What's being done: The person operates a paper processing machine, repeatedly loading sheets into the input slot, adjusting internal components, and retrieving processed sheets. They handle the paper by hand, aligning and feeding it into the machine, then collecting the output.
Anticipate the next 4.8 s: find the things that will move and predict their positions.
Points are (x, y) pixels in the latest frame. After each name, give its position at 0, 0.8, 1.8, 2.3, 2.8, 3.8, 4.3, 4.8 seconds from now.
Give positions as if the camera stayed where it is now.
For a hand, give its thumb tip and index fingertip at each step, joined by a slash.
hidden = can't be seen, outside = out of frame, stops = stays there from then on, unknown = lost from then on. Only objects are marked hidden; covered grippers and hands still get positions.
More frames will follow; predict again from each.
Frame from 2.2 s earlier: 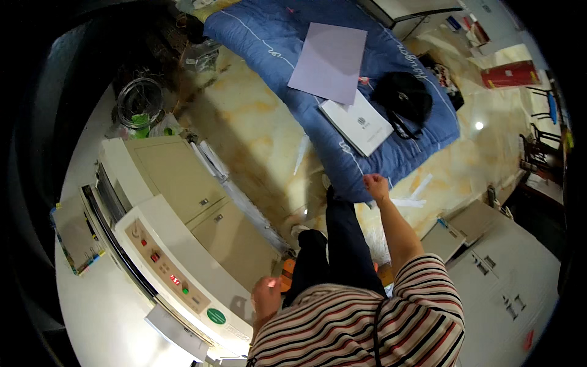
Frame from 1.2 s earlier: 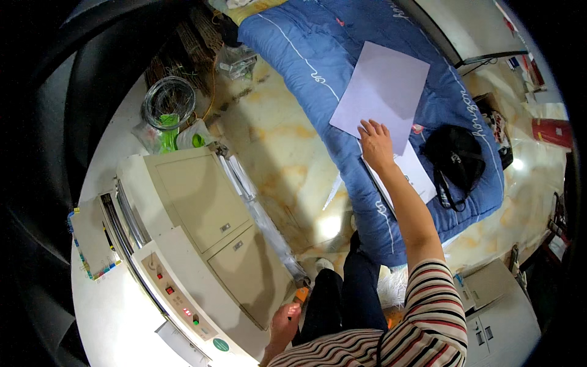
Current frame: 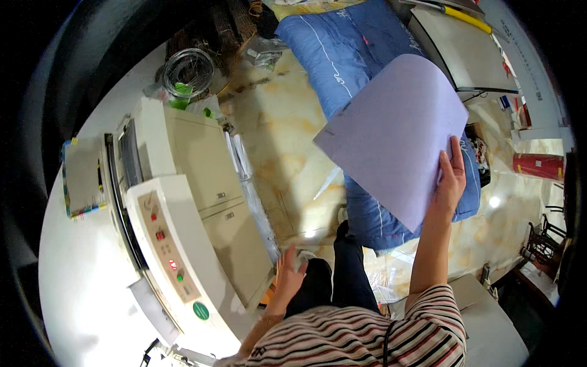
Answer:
lavender printed cover sheet: (399, 138) (266, 238) outside (178, 359) (181, 361) (178, 331) (188, 326) (199, 332)
left hand: (305, 263)/(293, 246) (212, 290)/(200, 274) outside outside outside (162, 366)/(149, 342) (164, 348)/(160, 337) (169, 345)/(165, 334)
right hand: (441, 153)/(449, 138) (319, 262)/(323, 245) (147, 326)/(136, 319) (155, 320)/(145, 313) (149, 325)/(139, 319) (146, 332)/(144, 319) (148, 330)/(140, 312) (136, 333)/(125, 321)

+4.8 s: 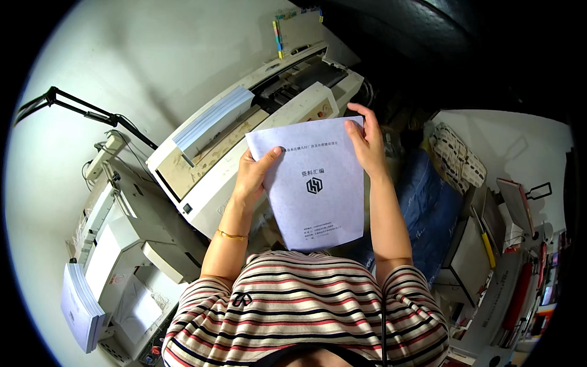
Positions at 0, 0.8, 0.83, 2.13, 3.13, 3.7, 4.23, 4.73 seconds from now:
lavender printed cover sheet: (312, 182) (324, 183) (326, 184) (373, 164) (373, 171) (421, 168) (446, 161) (392, 147)
lavender printed cover sheet: hidden hidden hidden hidden (394, 174) (368, 236) (420, 249) (434, 225)
left hand: (278, 149)/(276, 144) (275, 136)/(278, 138) (275, 136)/(278, 138) (375, 204)/(374, 165) (368, 183)/(368, 178) (430, 132)/(429, 122) (436, 134)/(451, 126) (387, 138)/(389, 121)
right hand: (347, 122)/(349, 111) (368, 131)/(371, 124) (369, 131)/(372, 124) (375, 188)/(381, 173) (389, 184)/(388, 176) (392, 252)/(384, 239) (408, 253)/(397, 248) (405, 184)/(396, 179)

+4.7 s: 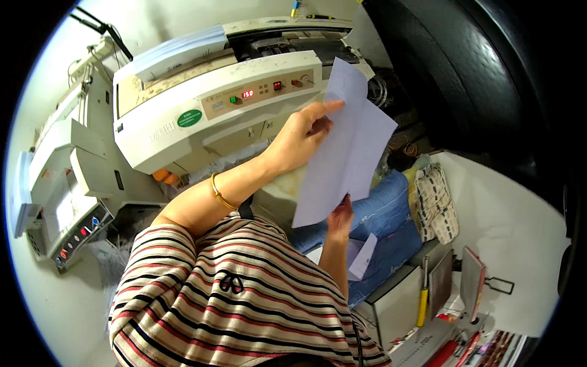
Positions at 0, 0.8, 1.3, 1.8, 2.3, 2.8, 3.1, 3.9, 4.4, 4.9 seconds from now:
lavender printed cover sheet: (347, 147) (333, 74) (325, 61) (333, 65) (330, 70) (329, 71) (328, 70) (327, 70) (321, 75) (322, 74)
left hand: (327, 126)/(341, 107) (298, 43)/(292, 38) (323, 52)/(317, 46) (342, 65)/(335, 55) (328, 73)/(322, 62) (327, 74)/(321, 62) stops
right hand: (351, 197)/(344, 187) (364, 85)/(359, 87) (348, 49)/(343, 54) (357, 55)/(355, 52) (354, 60)/(354, 57) (353, 60)/(352, 58) (352, 60)/(351, 58) (354, 58)/(354, 57) (370, 80)/(371, 90) (366, 85)/(366, 87)

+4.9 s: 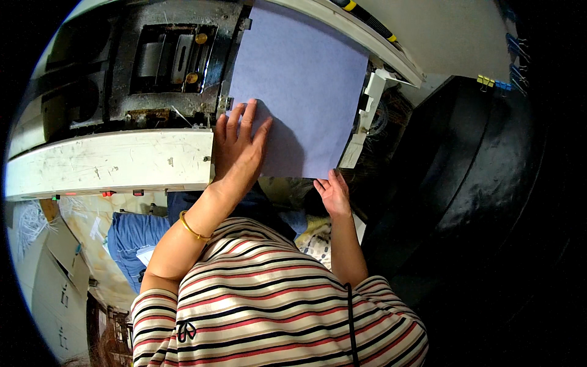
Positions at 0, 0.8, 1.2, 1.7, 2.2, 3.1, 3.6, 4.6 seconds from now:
lavender printed cover sheet: (298, 92) (298, 91) (300, 87) (300, 87) (302, 109) stops
left hand: (254, 142)/(266, 119) (258, 141)/(272, 117) (261, 144)/(272, 118) (265, 153)/(277, 127) (182, 275)/(178, 259) unknown
right hand: (331, 172)/(330, 172) (330, 173)/(327, 169) (332, 172)/(328, 169) (345, 177)/(326, 177) (303, 175)/(311, 159) (119, 177)/(98, 157) (87, 194)/(68, 185) (127, 178)/(117, 158)

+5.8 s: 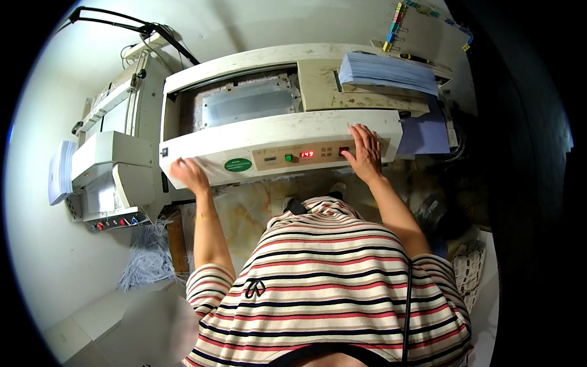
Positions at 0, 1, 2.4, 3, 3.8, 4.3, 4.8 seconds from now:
left hand: (188, 157)/(180, 158) (262, 266)/(263, 271) (253, 119)/(251, 117) (252, 121)/(250, 131) stops
right hand: (345, 152)/(353, 127) (347, 154)/(354, 128) (345, 158)/(352, 129) (353, 133)/(351, 124) (326, 113)/(326, 108) (326, 112)/(327, 108) (326, 109)/(326, 106)

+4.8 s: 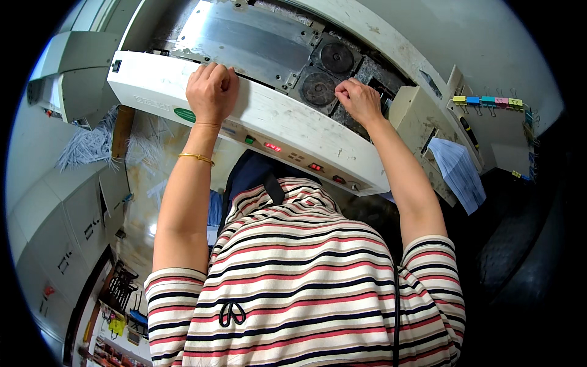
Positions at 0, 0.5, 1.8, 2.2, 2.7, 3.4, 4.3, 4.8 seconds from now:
right hand: (338, 93)/(341, 91) (337, 95)/(340, 92) (340, 93)/(340, 92) (340, 92)/(342, 92) (361, 91)/(363, 92) (332, 89)/(327, 75) (306, 77)/(309, 75) (367, 88)/(370, 88)

